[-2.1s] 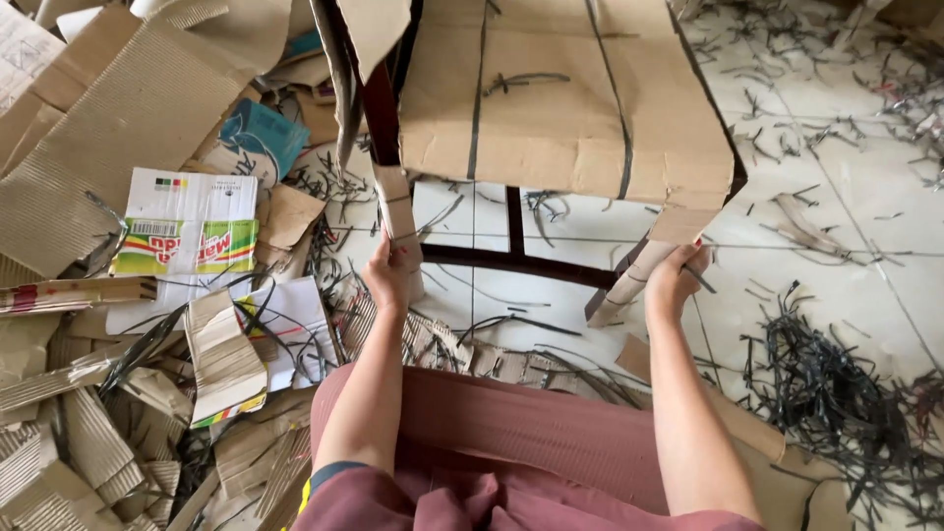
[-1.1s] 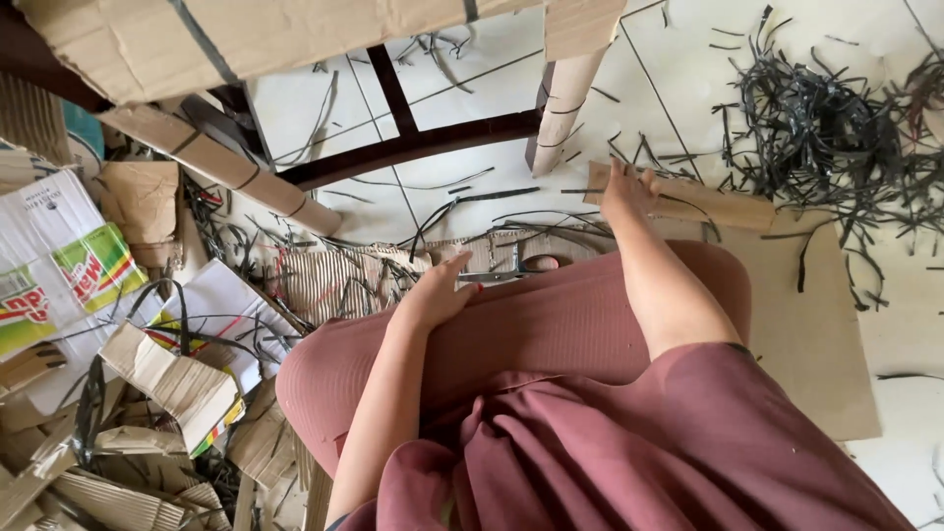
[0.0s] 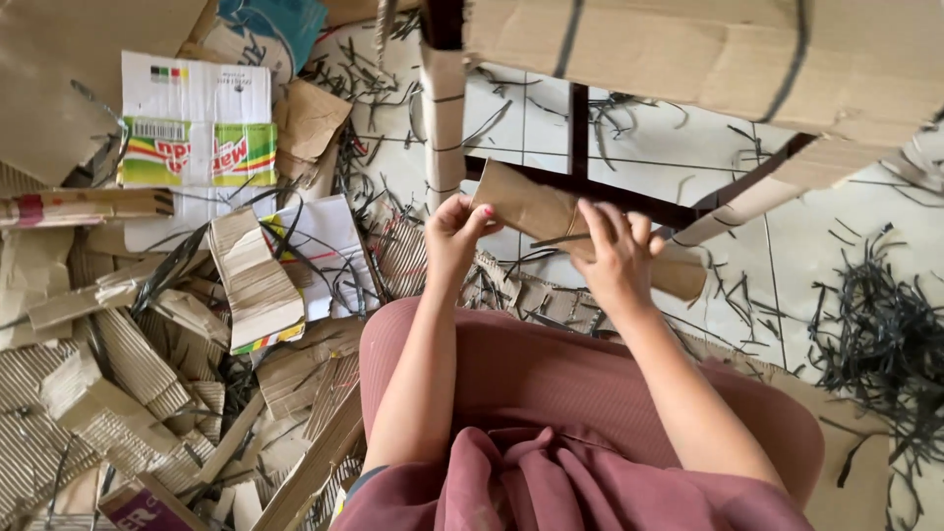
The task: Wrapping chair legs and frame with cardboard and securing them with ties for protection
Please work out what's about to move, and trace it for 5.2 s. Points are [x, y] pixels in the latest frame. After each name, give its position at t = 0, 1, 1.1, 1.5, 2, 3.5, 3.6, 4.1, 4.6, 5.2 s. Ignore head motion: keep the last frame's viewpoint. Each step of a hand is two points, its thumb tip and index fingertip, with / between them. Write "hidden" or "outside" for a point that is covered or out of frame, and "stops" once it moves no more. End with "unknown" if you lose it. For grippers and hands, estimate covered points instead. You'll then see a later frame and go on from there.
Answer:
curled brown cardboard strip: [583, 229] [555, 171] [556, 170] [565, 170] [592, 161] [526, 217] [532, 218] [545, 227] [586, 166] [568, 157]
black plastic tie: [563, 240] [581, 185] [582, 186] [597, 186] [608, 251] [586, 247] [577, 250] hidden hidden [581, 162]
left hand: [486, 205]/[483, 207] [520, 205]/[509, 215] [533, 207]/[522, 213] [544, 209]/[526, 201] [594, 224]/[544, 195] [550, 161]/[559, 145] [552, 157]/[563, 145] [525, 241]/[544, 193] [548, 192]/[559, 127] [544, 190]/[558, 127]
right hand: [579, 251]/[582, 201] [580, 208]/[598, 155] [581, 205]/[600, 154] [596, 208]/[610, 154] [602, 238]/[600, 238] [567, 248]/[560, 244] [570, 257]/[569, 252] [616, 274]/[629, 251] [644, 182]/[651, 144] [598, 191]/[594, 142]

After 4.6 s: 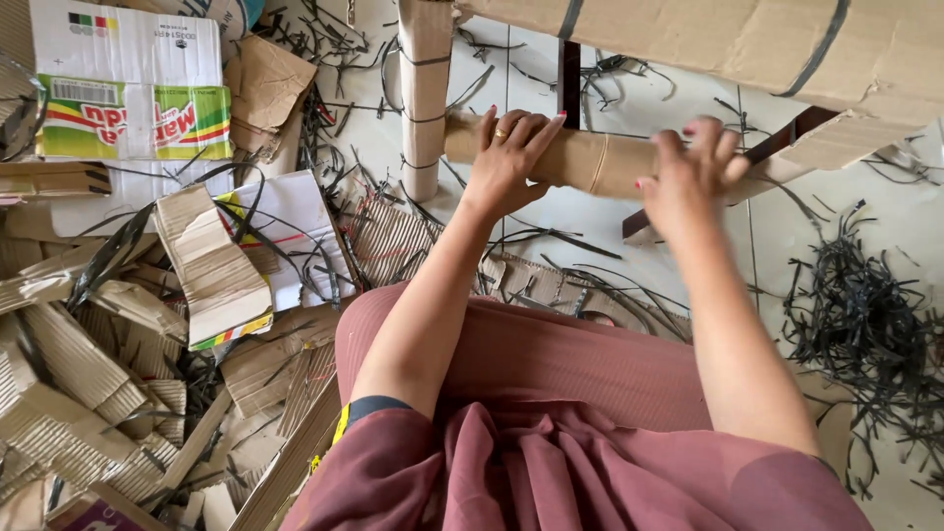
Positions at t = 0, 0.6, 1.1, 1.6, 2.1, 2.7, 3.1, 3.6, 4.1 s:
curled brown cardboard strip: [587, 161] [566, 150] [557, 158] [557, 158] [557, 158] [557, 158] [557, 158] [551, 169] [558, 169]
black plastic tie: hidden [580, 155] [603, 184] [539, 134] [541, 160] [545, 184] [529, 176] [527, 154] [534, 171]
left hand: [543, 185]/[561, 117] [537, 183]/[557, 116] [589, 178]/[598, 175] [494, 161]/[473, 140] [533, 186]/[528, 190] [537, 216]/[538, 210] [517, 194]/[521, 181] [522, 190]/[527, 181] [527, 197]/[527, 191]
right hand: [642, 179]/[656, 142] [594, 186]/[596, 135] [616, 196]/[609, 178] [547, 156]/[556, 151] [527, 141]/[536, 116] [533, 145]/[543, 140] [529, 166]/[533, 126] [521, 157]/[521, 136] [535, 187]/[526, 141]

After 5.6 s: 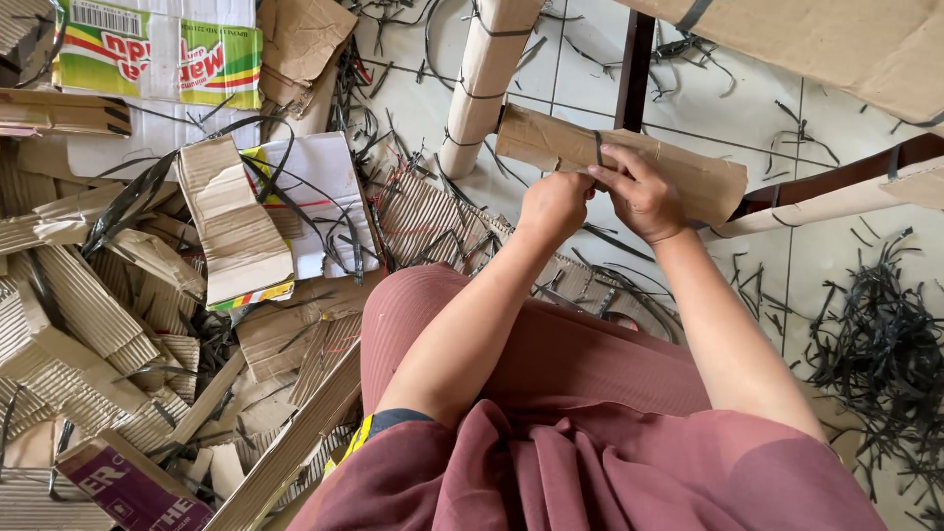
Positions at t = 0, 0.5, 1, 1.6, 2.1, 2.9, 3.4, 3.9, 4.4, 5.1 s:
left hand: [579, 195]/[582, 201] [594, 177]/[605, 182] [582, 179]/[595, 174] [591, 171]/[601, 171] [605, 159]/[591, 125] [601, 175]/[594, 121] [596, 175]/[592, 126] [597, 165]/[589, 138] [598, 163]/[598, 160] [587, 181]/[589, 177]
right hand: [600, 167]/[585, 166] [609, 156]/[606, 162] [601, 160]/[610, 168] [608, 160]/[613, 173] [621, 157]/[615, 172] [621, 145]/[615, 150] [608, 156]/[615, 149] [612, 160]/[603, 162] [605, 157]/[606, 157] [622, 126]/[624, 126]

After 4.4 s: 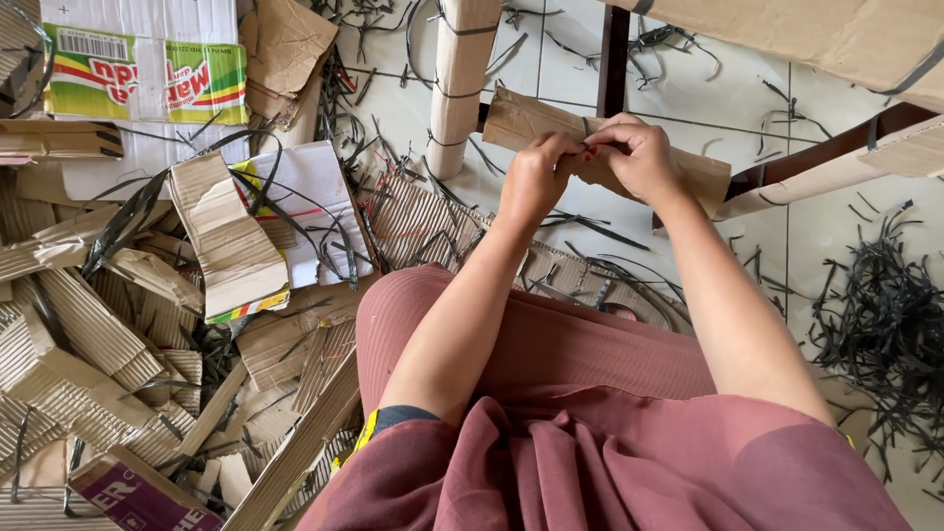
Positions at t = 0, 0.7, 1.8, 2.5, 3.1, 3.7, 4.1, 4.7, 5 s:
black plastic tie: [587, 140] [584, 143] [590, 151] [587, 138] [578, 163] [588, 124] [591, 124] [586, 137] [574, 134]
left hand: [578, 154]/[578, 151] [569, 173]/[570, 168] [591, 162]/[583, 161] [576, 167]/[577, 164] [576, 157]/[587, 146] [569, 126]/[569, 124] [576, 138]/[580, 143] [571, 142]/[579, 132] [570, 150]/[564, 101]
right hand: [586, 147]/[587, 147] [600, 115]/[602, 115] [600, 133]/[605, 140] [583, 97]/[577, 104] [579, 93]/[572, 97] [606, 102]/[601, 112] [586, 97]/[584, 102] [593, 126]/[595, 124] [592, 133]/[578, 124]

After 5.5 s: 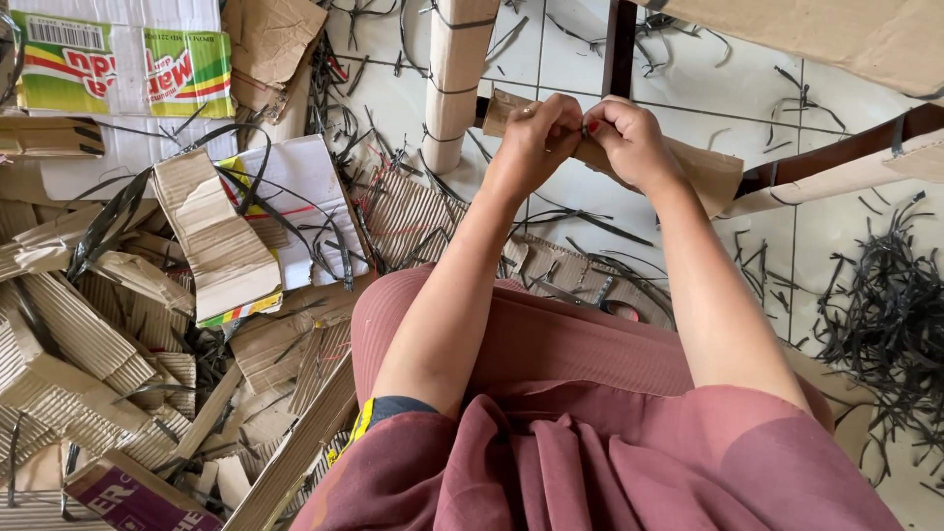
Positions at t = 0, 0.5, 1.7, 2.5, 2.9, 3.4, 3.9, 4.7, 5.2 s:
curled brown cardboard strip: [609, 152] [609, 152] [609, 152] [609, 152] [609, 152] [614, 137] stops
black-handled scissors: [608, 307] [608, 307] [608, 307] [622, 276] [639, 273] [638, 261] [631, 243] [630, 244] [577, 227]
left hand: [574, 137]/[574, 120] [572, 146]/[574, 142] [599, 241]/[599, 216] [645, 289]/[607, 267] [626, 235]/[615, 208] [576, 159]/[574, 73] [585, 137]/[584, 138] [589, 140]/[593, 132] [548, 134]/[552, 128]
right hand: [593, 125]/[585, 128] [600, 127]/[596, 118] [674, 240]/[665, 251] [646, 274]/[647, 273] [643, 293]/[656, 282] [638, 298]/[622, 280] [652, 285]/[612, 272] [659, 275]/[605, 272] [627, 238]/[564, 269]

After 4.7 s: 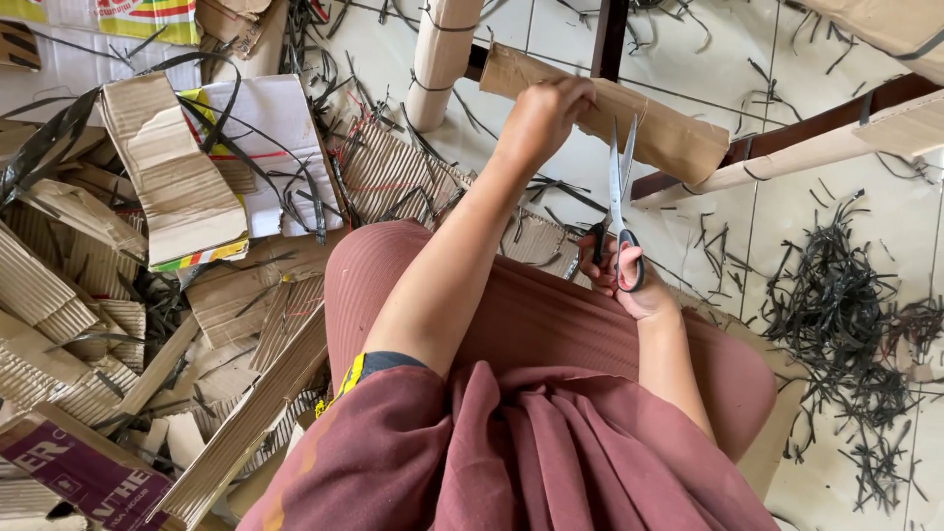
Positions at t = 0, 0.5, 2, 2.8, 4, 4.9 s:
black plastic tie: [583, 97] [566, 95] [571, 81] [571, 81] [571, 81] hidden
black-handled scissors: [617, 215] [568, 191] [572, 246] [556, 243] stops
black plastic tie: [578, 195] [578, 195] [578, 195] [591, 202] [626, 188] [623, 112]
left hand: [583, 106]/[588, 97] [542, 95]/[548, 88] [556, 155]/[572, 146] [564, 127]/[576, 114] [635, 192]/[623, 196] [612, 112]/[628, 83]
right hand: [641, 249]/[585, 246] [615, 207]/[547, 238] [577, 229]/[581, 219] [539, 191]/[544, 195] [647, 184]/[641, 184] [629, 138]/[642, 91]

